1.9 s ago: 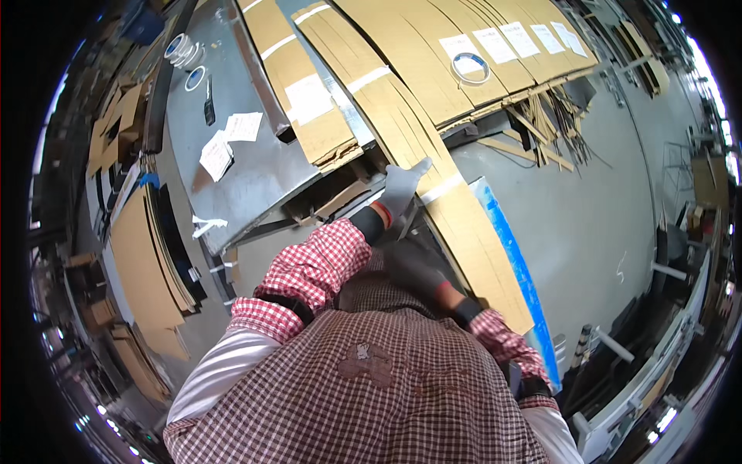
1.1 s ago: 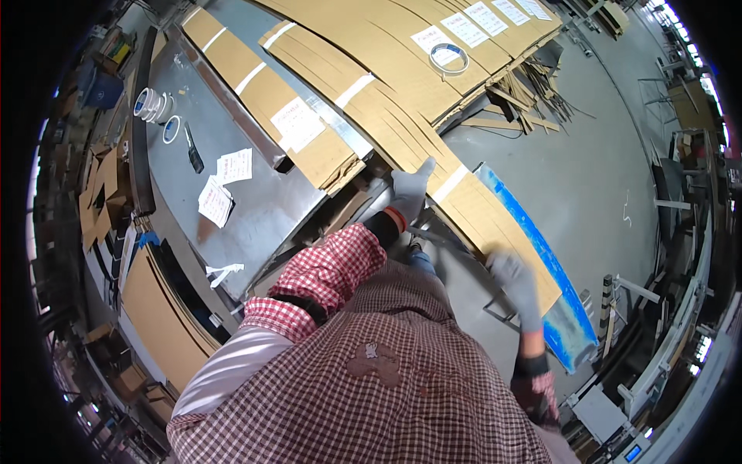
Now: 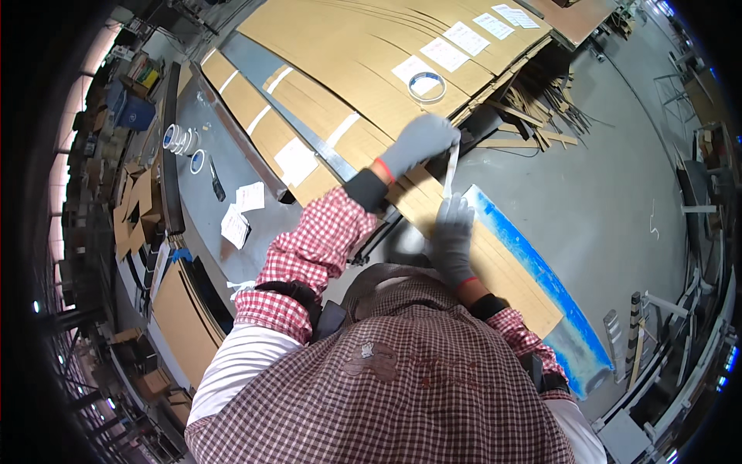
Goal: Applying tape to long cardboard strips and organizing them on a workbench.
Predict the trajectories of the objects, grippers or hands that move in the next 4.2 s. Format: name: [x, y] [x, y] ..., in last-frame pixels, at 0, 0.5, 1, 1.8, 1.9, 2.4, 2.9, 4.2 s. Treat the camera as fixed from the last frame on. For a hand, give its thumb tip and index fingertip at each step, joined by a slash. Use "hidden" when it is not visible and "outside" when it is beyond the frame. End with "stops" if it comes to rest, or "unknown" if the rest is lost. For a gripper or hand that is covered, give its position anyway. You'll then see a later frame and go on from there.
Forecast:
bundle of long cardboard strips: [406, 186] [394, 175] [378, 162] [409, 188] [428, 209] [442, 221] [458, 228] [458, 228]
white tape strip: [451, 168] [306, 44] [187, 268] hidden hidden hidden hidden hidden
white tape strip: [342, 128] [342, 128] [342, 128] [342, 128] [342, 128] [417, 177] [421, 179] [430, 230]
left hand: [456, 141]/[446, 145] [188, 64]/[213, 28] [264, 225]/[256, 216] [409, 187]/[421, 192] [434, 222]/[435, 205] [419, 185]/[412, 185] [419, 183]/[414, 184] [352, 282]/[355, 281]

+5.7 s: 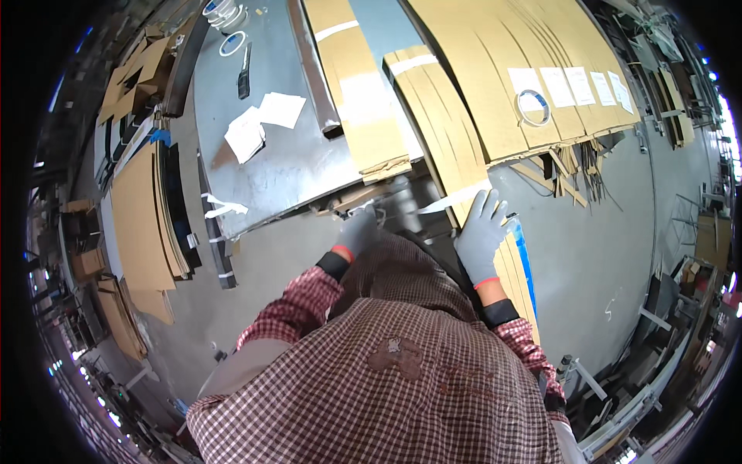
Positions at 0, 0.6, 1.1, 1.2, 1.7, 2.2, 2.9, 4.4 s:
bundle of long cardboard strips: [489, 249] [489, 249] [489, 249] [489, 249] [489, 249] [489, 249] [482, 216] [477, 224]
white tape strip: [441, 204] [462, 185] [455, 181] [453, 183] [495, 193] [529, 189] [452, 159] [458, 186]
left hand: [391, 227]/[383, 211] [459, 184]/[443, 181] [448, 181]/[431, 181] [451, 184]/[433, 190] [530, 185]/[527, 183] [580, 223]/[572, 197] [349, 266]/[342, 255] [460, 203]/[453, 193]
right hand: [459, 230]/[485, 192] [452, 220]/[479, 188] [462, 212]/[477, 190] [462, 213]/[477, 190] [461, 211]/[474, 191] [463, 210]/[478, 188] [476, 161]/[471, 147] [514, 201]/[511, 201]

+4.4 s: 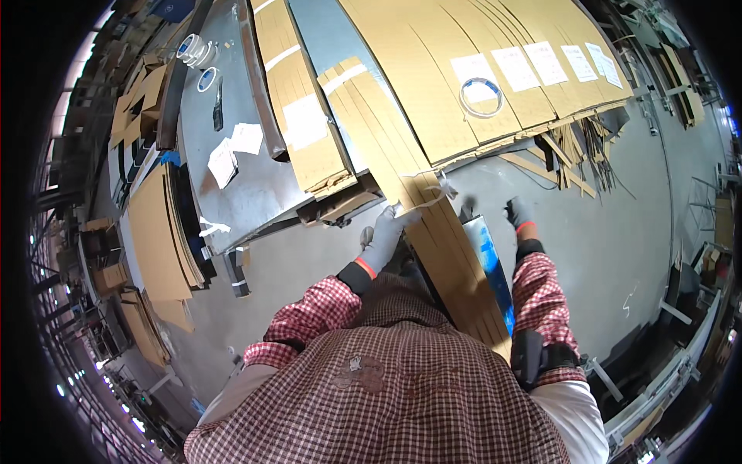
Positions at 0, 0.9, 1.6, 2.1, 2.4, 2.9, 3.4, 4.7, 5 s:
bundle of long cardboard strips: [438, 230] [438, 237] [447, 227] [424, 205] [424, 205] [424, 205] [424, 205] [475, 289] [496, 332]
white tape strip: [438, 188] [427, 191] [318, 259] [244, 259] [286, 243] [326, 242] [396, 239] [485, 223] [565, 203]
left hand: [415, 210]/[413, 200] [412, 215]/[413, 197] [283, 268]/[292, 270] [252, 264]/[253, 267] [281, 260]/[279, 265] [289, 275]/[301, 260] [253, 205]/[255, 193] [446, 251]/[440, 224] [423, 248]/[412, 221]
right hand: [499, 197]/[497, 198] [528, 206]/[551, 197] [424, 239]/[446, 196] [320, 178]/[330, 148] [398, 206]/[410, 183] [305, 281]/[285, 219] [393, 244]/[392, 232] [480, 230]/[482, 221] [563, 218]/[556, 211]

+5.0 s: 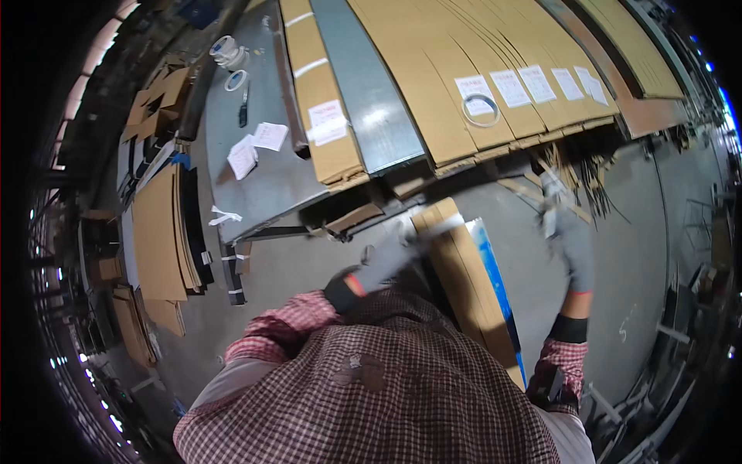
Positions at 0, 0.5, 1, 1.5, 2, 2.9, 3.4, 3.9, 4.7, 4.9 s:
white tape strip: [552, 200] [537, 226] [481, 237] [470, 229] [463, 239] [467, 228] [468, 227] [528, 232] [491, 231] [492, 227]
white tape strip: [441, 227] [450, 224] [457, 221] [427, 230] [439, 255] [455, 155] [402, 131] [286, 61] [387, 186] [387, 186]
left hand: [423, 246]/[414, 223] [452, 221]/[450, 216] [452, 220]/[448, 213] [378, 229]/[380, 228] [412, 202]/[412, 203] [459, 63]/[467, 56] [380, 12]/[387, 6] [199, 75]/[217, 51] [432, 261]/[451, 246] [452, 267]/[475, 249]
right hand: [551, 213]/[544, 208] [528, 238]/[536, 218] [458, 247]/[472, 227] [462, 245]/[469, 227] [466, 261]/[474, 236] [456, 242]/[459, 239] [463, 242]/[464, 234] [517, 238]/[523, 221] [482, 246]/[478, 244] [485, 243]/[487, 236]

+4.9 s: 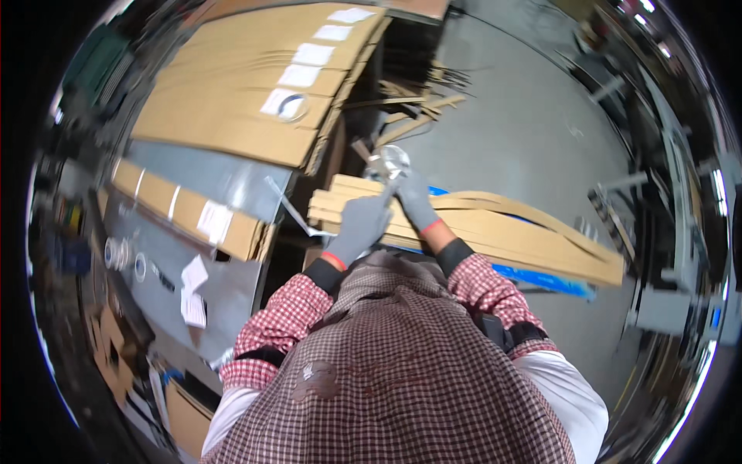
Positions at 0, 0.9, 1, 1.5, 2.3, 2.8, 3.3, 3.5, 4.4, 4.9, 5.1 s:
white tape strip: [391, 161] [431, 175] [423, 174] [430, 185] [351, 276] [304, 331] [314, 317] hidden hidden hidden hidden
white tape strip: [292, 211] [292, 211] [292, 211] [292, 211] [277, 252] hidden hidden hidden hidden hidden hidden
left hand: [392, 211]/[392, 183] [382, 183]/[383, 195] [383, 184]/[384, 195] [390, 189]/[384, 193] [336, 298]/[331, 265] [296, 325]/[290, 316] [300, 308]/[297, 297] [312, 307]/[310, 298] [277, 321]/[278, 325] [486, 257]/[485, 250] [487, 246]/[470, 249]
right hand: [398, 175]/[395, 170] [438, 175]/[432, 166] [432, 176]/[427, 169] [442, 204]/[437, 202] [338, 313]/[327, 290] [303, 330]/[284, 318] [314, 298]/[311, 299] [295, 272]/[298, 271] [465, 273]/[456, 263] [530, 221]/[523, 222] [524, 221]/[517, 221]

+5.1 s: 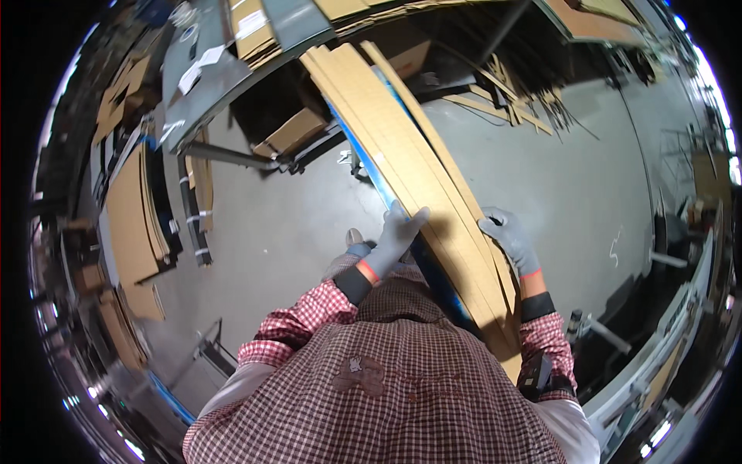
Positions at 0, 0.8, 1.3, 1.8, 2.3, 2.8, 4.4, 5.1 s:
bundle of long cardboard strips: [427, 197] [454, 225] [476, 258] [461, 254] [424, 188] [383, 130] [347, 96] [380, 142]
left hand: [424, 209]/[410, 201] [475, 239]/[489, 228] [450, 207]/[469, 192] [382, 112]/[384, 112] [382, 112]/[402, 102] [339, 73]/[340, 79] [318, 72]/[330, 81] [326, 65]/[343, 73]
right hand: [479, 222]/[475, 218] [479, 224]/[470, 211] [500, 331]/[519, 311] [497, 330]/[513, 311] [517, 267]/[515, 253] [370, 74]/[373, 77] [396, 80]/[416, 75] [503, 358]/[497, 359]

